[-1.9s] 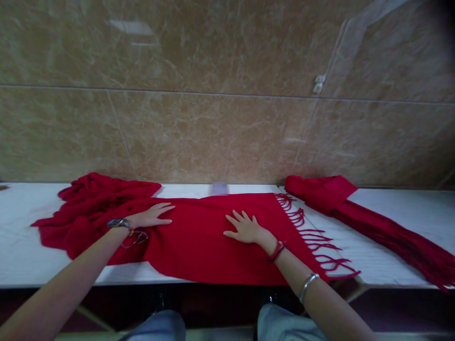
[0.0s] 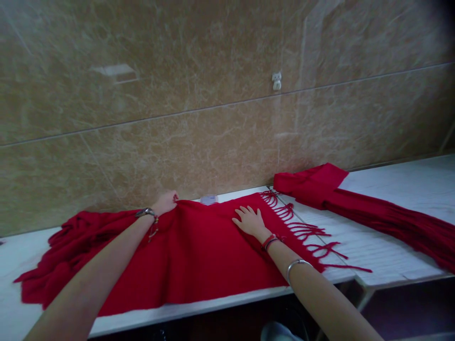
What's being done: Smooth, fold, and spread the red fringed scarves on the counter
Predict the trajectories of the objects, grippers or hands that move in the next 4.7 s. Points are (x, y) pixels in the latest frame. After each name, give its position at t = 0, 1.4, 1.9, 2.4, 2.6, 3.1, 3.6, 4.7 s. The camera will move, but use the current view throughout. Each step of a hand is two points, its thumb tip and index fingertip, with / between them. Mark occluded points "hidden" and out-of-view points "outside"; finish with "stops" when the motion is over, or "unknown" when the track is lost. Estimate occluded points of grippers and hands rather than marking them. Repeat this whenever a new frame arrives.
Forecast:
red fringed scarf: (199, 254) (204, 257) (203, 263) (197, 265) (195, 264) (197, 263) (186, 261) (182, 257)
left hand: (178, 206)/(178, 205) (194, 220)/(192, 217) (199, 224)/(194, 214) (194, 223)/(190, 214) (189, 218)/(188, 212) (188, 226)/(190, 216) unknown

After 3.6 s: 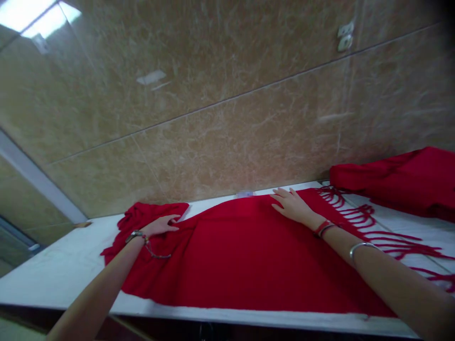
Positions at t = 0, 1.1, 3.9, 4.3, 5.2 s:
red fringed scarf: (227, 256) (226, 253) (217, 252) (222, 254) (232, 262)
right hand: (272, 207)/(268, 198) (253, 254)/(239, 239) (254, 251)/(242, 238) (256, 253)/(244, 239) (277, 236)/(277, 217)

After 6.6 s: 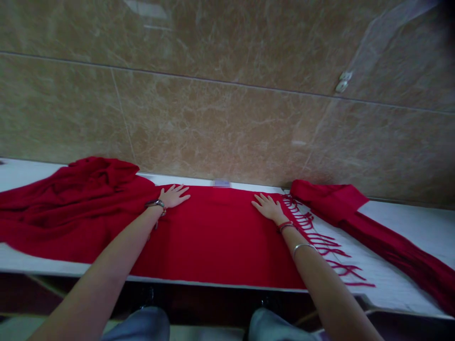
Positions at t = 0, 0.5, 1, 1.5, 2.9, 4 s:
right hand: (253, 204)/(255, 197) (254, 205)/(257, 197) (256, 201)/(254, 195) (248, 190)/(249, 184) (222, 191)/(225, 184) (238, 199)/(236, 191)

